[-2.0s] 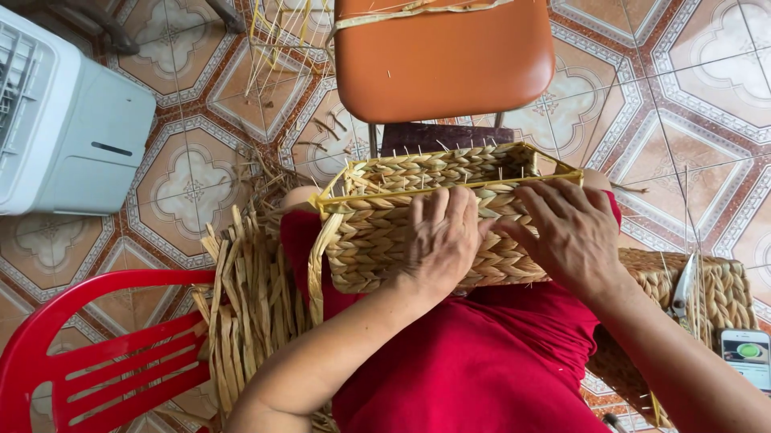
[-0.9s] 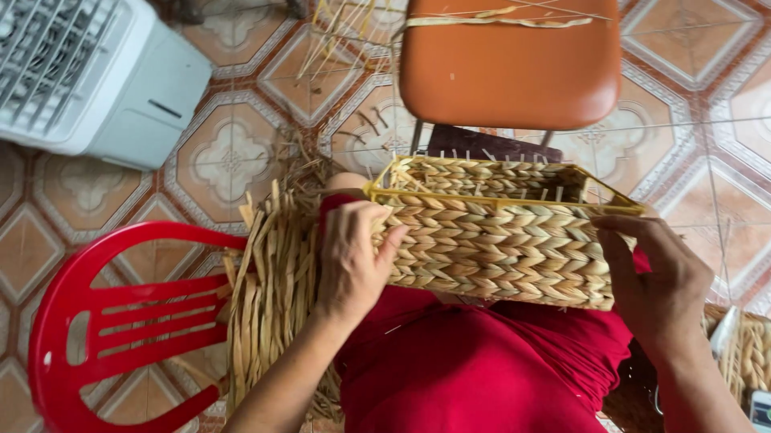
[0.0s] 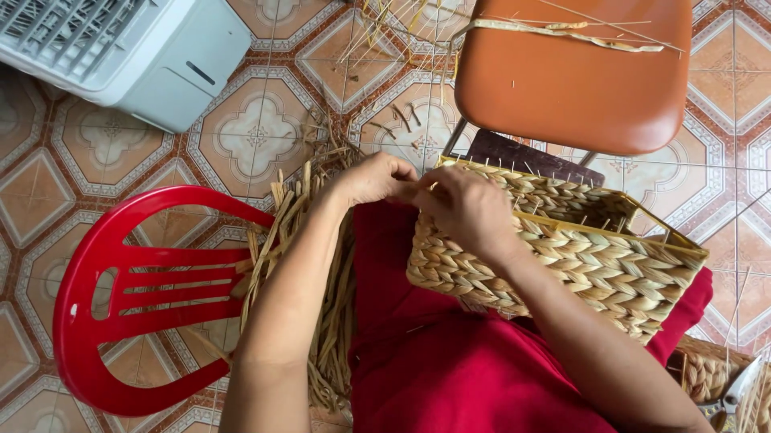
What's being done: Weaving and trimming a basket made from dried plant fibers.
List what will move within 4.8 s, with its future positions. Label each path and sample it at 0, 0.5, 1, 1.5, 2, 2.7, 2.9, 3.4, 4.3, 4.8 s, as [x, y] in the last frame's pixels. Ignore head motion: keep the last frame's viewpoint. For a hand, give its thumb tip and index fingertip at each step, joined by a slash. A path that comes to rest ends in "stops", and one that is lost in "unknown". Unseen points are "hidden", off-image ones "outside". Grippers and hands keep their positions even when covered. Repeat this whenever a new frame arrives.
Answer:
woven basket with yellow wire rim: [557, 250] [563, 240] [585, 299] [607, 332] [606, 337] [610, 342] [601, 336] [623, 358] [609, 340] [601, 329]
left hand: [421, 198]/[418, 195] [376, 144]/[379, 133] [491, 281]/[477, 226] [627, 309]/[651, 301] outside/[723, 410] [638, 340]/[668, 333] [608, 334]/[616, 336] [619, 361]/[603, 334] [700, 373]/[711, 339] [713, 382]/[735, 377]
right hand: [420, 194]/[428, 186] [588, 200]/[584, 185] [712, 328]/[724, 313] [704, 354]/[720, 342] [736, 354]/[729, 345] [717, 349]/[740, 349] [715, 354]/[738, 353] [695, 405]/[710, 367] [692, 385]/[710, 347] [674, 306]/[642, 285]

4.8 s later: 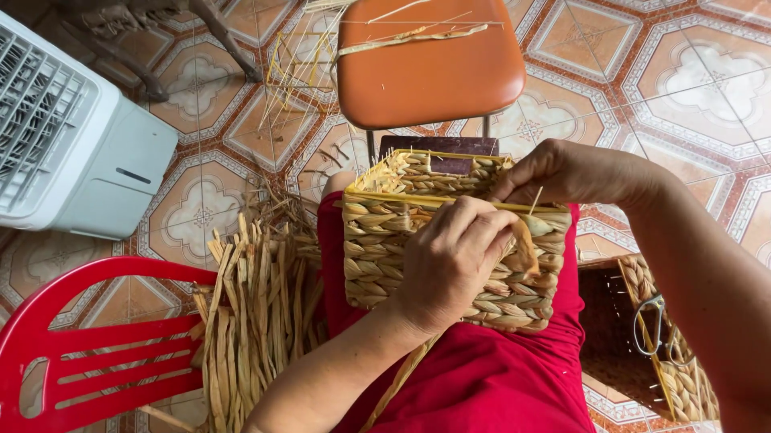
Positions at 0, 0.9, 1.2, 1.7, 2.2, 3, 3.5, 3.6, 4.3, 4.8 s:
left hand: [515, 234]/[513, 219] [509, 237]/[504, 205] [475, 237]/[458, 210] [418, 223]/[410, 232] [563, 269]/[527, 263] [512, 228]/[492, 216] [506, 234]/[504, 226] [499, 234]/[501, 228] [514, 245]/[504, 215] [518, 238]/[513, 211]
right hand: [512, 205]/[487, 200] [492, 206]/[485, 205] [480, 201]/[468, 196] [537, 232]/[524, 180] [509, 273]/[509, 213] [539, 249]/[551, 215] [534, 278]/[511, 237] [537, 281]/[511, 235] [521, 231]/[497, 220] [519, 233]/[504, 231]

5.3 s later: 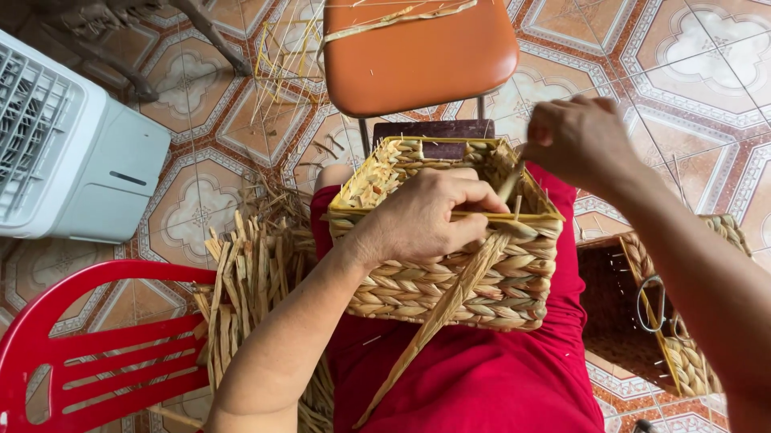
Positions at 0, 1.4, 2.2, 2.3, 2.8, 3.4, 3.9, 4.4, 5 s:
left hand: [482, 219]/[499, 210] [443, 242]/[472, 218] [461, 263]/[495, 234] [473, 257]/[500, 229] [473, 259]/[498, 230] [493, 247]/[518, 209] [494, 259]/[514, 231] [501, 269]/[517, 240] [499, 221]/[495, 210]
right hand: [526, 145]/[539, 143] [491, 233]/[452, 216] [504, 182]/[487, 161] [522, 153]/[493, 145] [483, 193]/[461, 192] [586, 45]/[572, 44] [515, 176]/[503, 183] [512, 218]/[507, 213] [570, 136]/[576, 88]

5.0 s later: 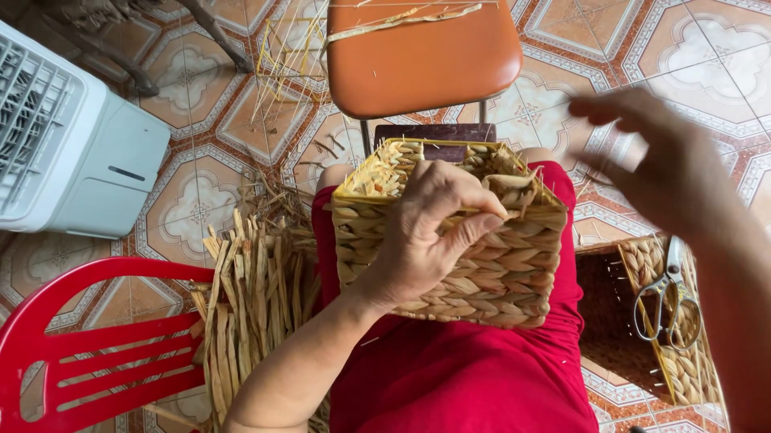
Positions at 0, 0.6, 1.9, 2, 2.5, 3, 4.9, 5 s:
left hand: [502, 222]/[497, 211] [505, 235]/[507, 201] [540, 227]/[522, 206] [537, 234]/[528, 210] [538, 227]/[519, 214] [516, 223]/[537, 221] [498, 197]/[531, 194] [505, 203]/[548, 207]
right hand: [574, 139]/[581, 91] [579, 129]/[540, 130] [559, 250]/[571, 229] [550, 250]/[564, 230] [535, 263]/[538, 233] [539, 255]/[562, 244] [693, 176]/[701, 151] [715, 225]/[720, 193]

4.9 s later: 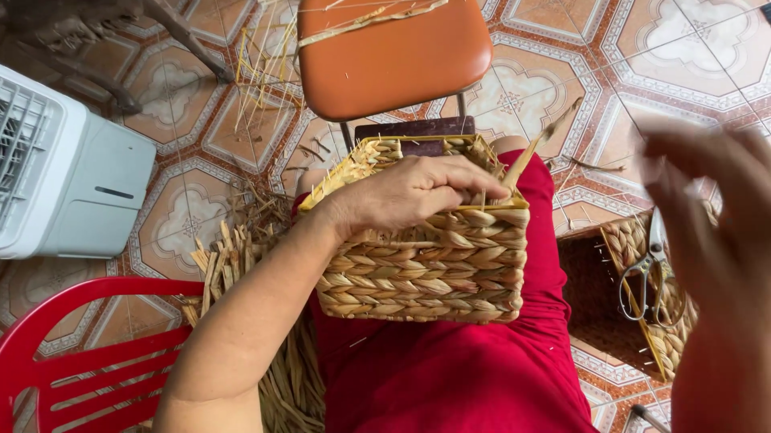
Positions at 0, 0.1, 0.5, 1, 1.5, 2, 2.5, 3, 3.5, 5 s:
woven basket with yellow wire rim: [422, 231] [422, 233] [431, 237] [427, 232] [420, 235] [412, 239] [411, 242] [410, 238] [418, 239] [409, 225]
metal scissors: [653, 265] [653, 265] [653, 265] [653, 265] [653, 265] [656, 262] [520, 253] [477, 245] [427, 318] [525, 270]
left hand: [463, 198]/[497, 192] [470, 204]/[514, 205] [499, 209]/[504, 221] [499, 192]/[489, 208] [469, 201]/[498, 179] [487, 196]/[482, 188] [479, 193]/[473, 188] [473, 171]/[468, 165] [478, 197]/[490, 196] [438, 266]/[424, 254]
right hand: [645, 165]/[652, 139] [662, 213]/[668, 180] unknown

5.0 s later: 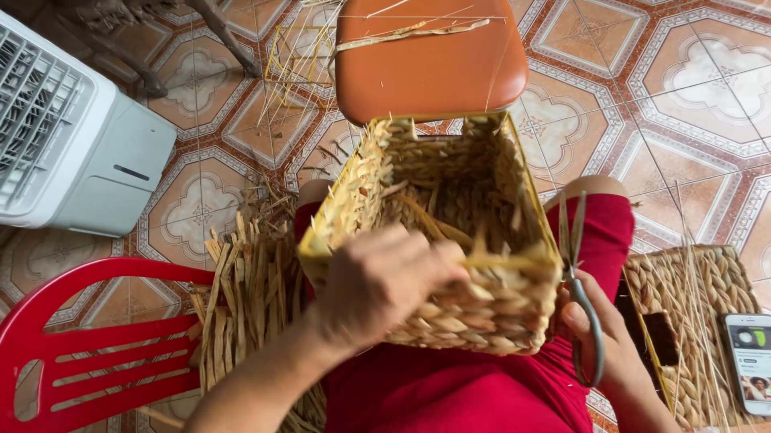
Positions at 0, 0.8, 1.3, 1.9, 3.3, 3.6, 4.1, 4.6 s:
woven basket with yellow wire rim: [434, 229] [451, 195] [437, 170] [458, 174] stops
metal scissors: [575, 286] [538, 223] [549, 236] [566, 257] [564, 261] [555, 258] [580, 288] [581, 288]
left hand: [467, 273]/[453, 259] [475, 299]/[479, 292] [474, 290]/[479, 279] [475, 243]/[473, 237] [504, 232]/[501, 229] [493, 224]/[490, 220] [489, 225]/[487, 233] [520, 250]/[509, 241]
right hand: [566, 304]/[555, 275] [532, 241]/[527, 223] [524, 214]/[524, 189] [591, 288]/[584, 249] [596, 317]/[580, 254] [590, 311]/[575, 249] [610, 333]/[605, 284] [589, 316]/[590, 292]

